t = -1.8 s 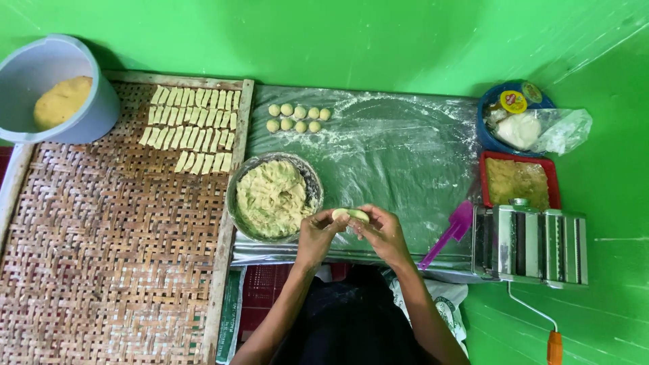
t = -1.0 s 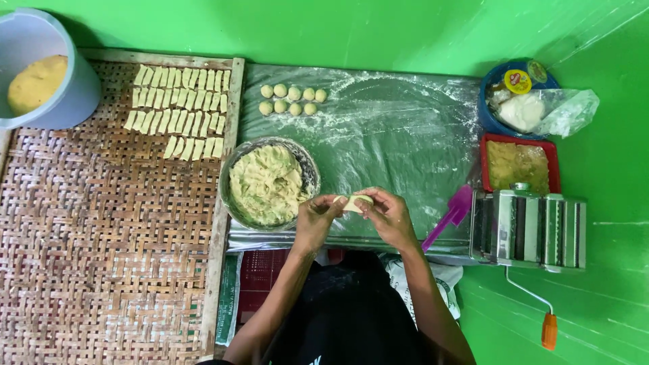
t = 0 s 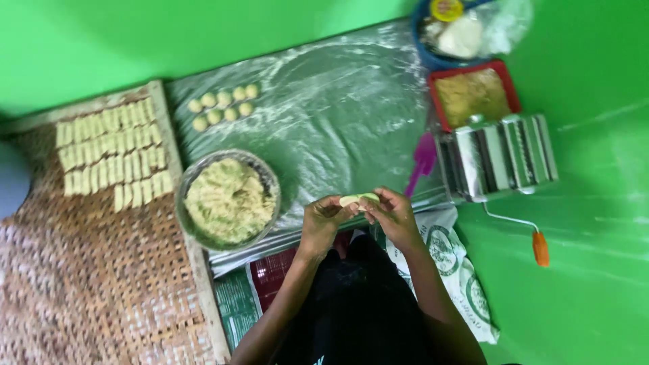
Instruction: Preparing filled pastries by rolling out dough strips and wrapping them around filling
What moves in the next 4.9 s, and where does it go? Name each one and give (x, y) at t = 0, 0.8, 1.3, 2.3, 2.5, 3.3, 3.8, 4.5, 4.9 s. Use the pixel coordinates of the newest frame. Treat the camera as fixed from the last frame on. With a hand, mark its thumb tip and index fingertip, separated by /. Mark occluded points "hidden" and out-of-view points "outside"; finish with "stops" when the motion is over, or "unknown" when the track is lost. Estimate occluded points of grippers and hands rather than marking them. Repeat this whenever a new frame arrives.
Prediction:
pale dough piece: (359, 201) (472, 221) (504, 184) (502, 174) (495, 173) (496, 171) (499, 174) (451, 180) (451, 180)
pasta machine crank with orange grip: (540, 248) (540, 248) (540, 248) (540, 248) (540, 248) (474, 250) (442, 271) (537, 270) (476, 257)
left hand: (358, 206)/(353, 205) (462, 218)/(455, 215) (469, 189)/(464, 180) (498, 184)/(499, 165) (501, 182)/(494, 164) (502, 182)/(494, 165) (501, 186)/(500, 164) (426, 182)/(436, 182) (429, 186)/(437, 186)
right hand: (363, 203)/(365, 201) (470, 224)/(471, 220) (503, 185)/(509, 182) (501, 169)/(510, 165) (536, 197)/(544, 193) (463, 246)/(469, 249) (429, 266)/(430, 275) (516, 260)/(526, 274) (463, 248)/(468, 259)

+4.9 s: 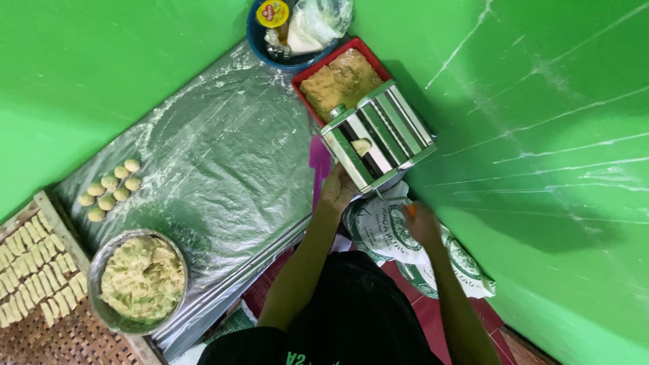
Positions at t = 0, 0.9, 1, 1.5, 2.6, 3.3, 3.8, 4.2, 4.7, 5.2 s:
pale dough piece: (360, 148) (337, 159) (334, 161) (330, 163) (311, 170) (353, 195) (361, 195) (363, 190) (361, 193) (352, 195)
pasta machine crank with orange grip: (413, 212) (406, 244) (431, 229) (426, 203) (436, 216) (443, 234) stops
left hand: (342, 162)/(351, 159) (325, 155)/(336, 154) (322, 156)/(333, 156) (324, 160)/(330, 160) (304, 168)/(311, 167) (348, 197)/(349, 187) (332, 201)/(336, 197) (332, 201)/(334, 196) (340, 202)/(336, 189) (331, 200)/(329, 193)
right hand: (400, 207)/(410, 215) (395, 244)/(401, 256) (415, 230)/(426, 239) (416, 196)/(422, 202) (416, 219)/(428, 220) (390, 188)/(375, 182) (390, 180)/(384, 175) (392, 174)/(387, 169) (380, 179)/(381, 179) (367, 184)/(371, 183)

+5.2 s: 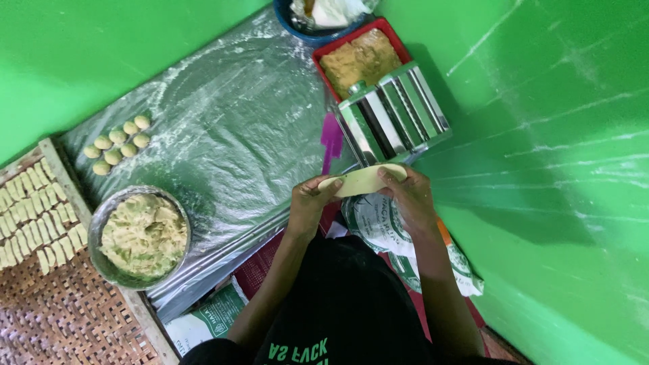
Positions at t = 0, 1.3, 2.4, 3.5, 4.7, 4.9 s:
pale dough piece: (362, 180) (235, 115) (234, 125) stops
pale dough piece: (141, 140) (141, 140) (141, 140) (141, 140) (230, 188) (252, 198)
left hand: (340, 183)/(338, 176) (218, 126)/(215, 127) (216, 183)/(218, 180) (180, 208)/(175, 207) (205, 200)/(204, 187) (249, 196)/(260, 201)
right hand: (378, 170)/(382, 170) (245, 102)/(249, 98) (259, 144)/(261, 139) (167, 169)/(166, 161) (226, 195)/(241, 182) (239, 208)/(251, 190)

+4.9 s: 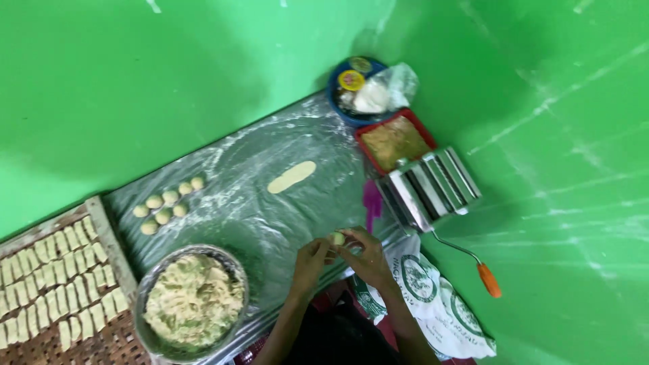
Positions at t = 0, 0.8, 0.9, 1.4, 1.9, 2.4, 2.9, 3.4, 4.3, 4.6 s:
pale dough piece: (338, 239) (490, 298) (500, 300) (485, 266) (469, 236) (463, 220) (468, 222) (464, 225) (471, 219) (468, 215)
left hand: (330, 238)/(336, 243) (485, 290)/(477, 292) (495, 292)/(485, 292) (482, 265)/(474, 270) (462, 231)/(455, 238) (473, 221)/(465, 231) (466, 219)/(458, 225) (463, 228)/(455, 228) (465, 223)/(455, 218) (460, 218)/(452, 216)
right hand: (333, 247)/(341, 231) (479, 305)/(485, 287) (487, 305)/(491, 288) (475, 272)/(481, 250) (457, 233)/(465, 217) (459, 227)/(465, 217) (463, 225)/(463, 216) (462, 227)/(463, 218) (472, 227)/(474, 212) (470, 220)/(468, 213)

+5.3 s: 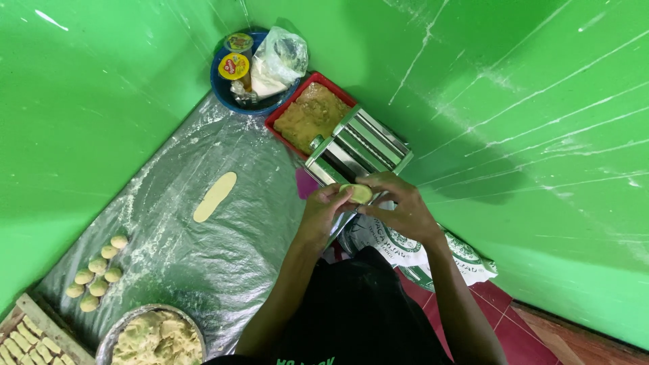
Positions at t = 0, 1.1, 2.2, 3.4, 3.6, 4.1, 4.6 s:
pale dough piece: (357, 194) (367, 210) (355, 193) (354, 172) (353, 172) stops
left hand: (353, 187)/(354, 189) (368, 207)/(369, 208) (348, 194)/(348, 194) (354, 178)/(348, 172) (348, 176)/(346, 170) (347, 178)/(344, 173) (341, 178)/(338, 174)
right hand: (360, 209)/(361, 182) (349, 218)/(346, 203) (364, 192)/(363, 185) (360, 173)/(360, 174) (359, 169)/(360, 172) (358, 168)/(358, 165) (356, 181)/(349, 163)

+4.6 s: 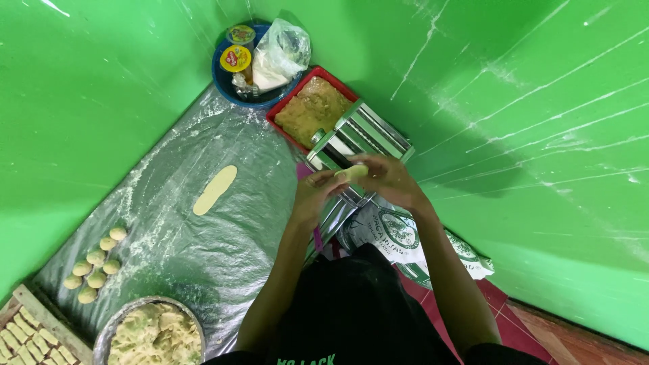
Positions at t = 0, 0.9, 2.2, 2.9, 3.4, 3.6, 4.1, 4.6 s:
pale dough piece: (351, 173) (356, 187) (363, 190) (355, 180) (355, 174) (355, 168) (351, 166) (346, 159)
left hand: (343, 176)/(340, 172) (361, 191)/(360, 188) (352, 188)/(352, 191) (345, 185)/(342, 183) (343, 183)/(340, 181) (333, 180)/(328, 169) (359, 169)/(352, 159) (353, 167)/(344, 151)
right hand: (358, 179)/(352, 161) (345, 201)/(339, 176) (350, 200)/(348, 187) (367, 178)/(367, 169) (366, 171)/(367, 166) (360, 164)/(363, 161) (359, 170)/(362, 156) (425, 209)/(425, 215)

